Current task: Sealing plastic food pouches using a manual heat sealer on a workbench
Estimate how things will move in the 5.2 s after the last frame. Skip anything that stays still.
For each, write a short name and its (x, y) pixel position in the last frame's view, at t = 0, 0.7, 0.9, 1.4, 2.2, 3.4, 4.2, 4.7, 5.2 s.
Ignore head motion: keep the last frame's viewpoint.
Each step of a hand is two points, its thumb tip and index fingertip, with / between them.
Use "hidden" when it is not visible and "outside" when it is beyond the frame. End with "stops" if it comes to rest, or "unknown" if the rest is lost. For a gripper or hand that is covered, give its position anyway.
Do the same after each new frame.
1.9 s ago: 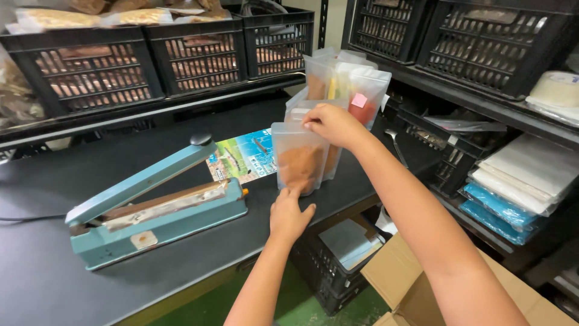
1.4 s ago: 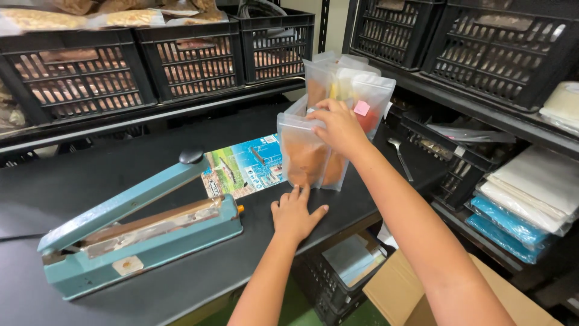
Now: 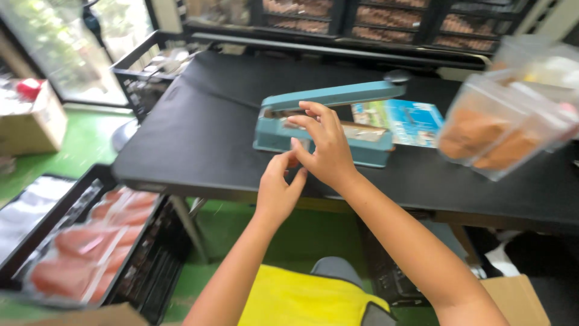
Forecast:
clear pouch of orange powder: hidden hidden hidden outside outside outside (148, 313) (238, 286) (295, 306)
left hand: (305, 171)/(299, 156) (168, 228)/(158, 212) (130, 267)/(121, 254) outside outside outside outside (155, 297)/(191, 290) (247, 286)/(249, 293)
right hand: (293, 138)/(291, 121) (162, 215)/(150, 204) (123, 251)/(108, 241) outside outside outside (144, 311)/(145, 309) (232, 280)/(232, 268) (296, 313)/(294, 289)

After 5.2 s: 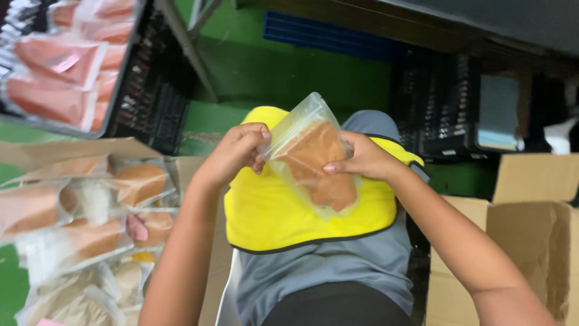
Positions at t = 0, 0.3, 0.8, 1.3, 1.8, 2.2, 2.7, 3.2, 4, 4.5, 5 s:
clear pouch of orange powder: (314, 158) (326, 150) (338, 119) (342, 156) (346, 159) (349, 160) (346, 164) (351, 179) (348, 179) stops
yellow cloth with black trim: (303, 199) (303, 199) (312, 179) (306, 183) (306, 184) (300, 181) (300, 178) stops
left hand: (267, 136)/(268, 144) (312, 138)/(316, 146) (354, 143)/(357, 149) (402, 191)/(391, 200) (404, 201)/(394, 202) (401, 206)/(396, 207) (407, 204)/(394, 205) (411, 155)/(398, 155) (401, 152)/(394, 158) (400, 149)/(390, 155) (398, 146)/(389, 151)
right hand: (322, 170)/(320, 145) (362, 165)/(362, 140) (413, 178)/(407, 184) (412, 190)/(408, 197) (396, 186)/(403, 177) (395, 189)/(395, 189) (408, 161)/(403, 157) (411, 168)/(404, 164) (401, 164)/(401, 155) (407, 157)/(399, 156) (397, 172)/(399, 155)

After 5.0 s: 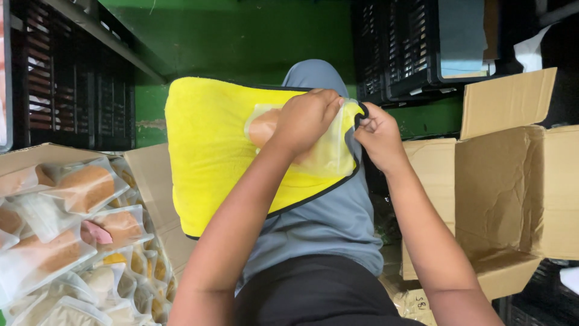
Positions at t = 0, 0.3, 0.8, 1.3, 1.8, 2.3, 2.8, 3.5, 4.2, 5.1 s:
clear pouch of orange powder: (303, 142) (305, 144) (304, 145) (300, 131) (298, 138) (304, 144) (300, 149) (293, 146) (299, 117) (287, 132)
yellow cloth with black trim: (249, 151) (250, 152) (249, 153) (252, 154) (250, 157) (253, 154) (252, 156) (252, 156) (279, 157) (263, 204)
left hand: (340, 102)/(335, 109) (340, 105)/(331, 113) (341, 102)/(332, 115) (338, 92)/(330, 104) (343, 102)/(333, 115) (337, 103)/(334, 114) (342, 118)/(335, 128) (336, 109)/(328, 117) (288, 75)/(290, 92) (286, 157)/(257, 89)
right hand: (350, 129)/(348, 111) (353, 118)/(347, 112) (352, 115)/(349, 104) (332, 158)/(323, 135) (326, 170)/(312, 150) (365, 144)/(356, 126) (352, 114)/(351, 110) (335, 123)/(342, 111) (423, 153)/(433, 145) (325, 127)/(314, 126)

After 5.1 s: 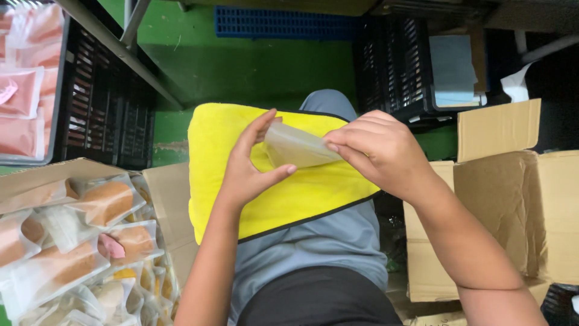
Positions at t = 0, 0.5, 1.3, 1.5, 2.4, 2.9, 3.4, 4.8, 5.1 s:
clear pouch of orange powder: (299, 147) (321, 130) outside outside outside outside outside outside outside
left hand: (296, 170)/(273, 111) (331, 163)/(317, 130) (387, 36)/outside outside outside outside outside outside outside
right hand: (332, 142)/(323, 141) (373, 104)/(360, 103) outside outside outside outside outside outside outside

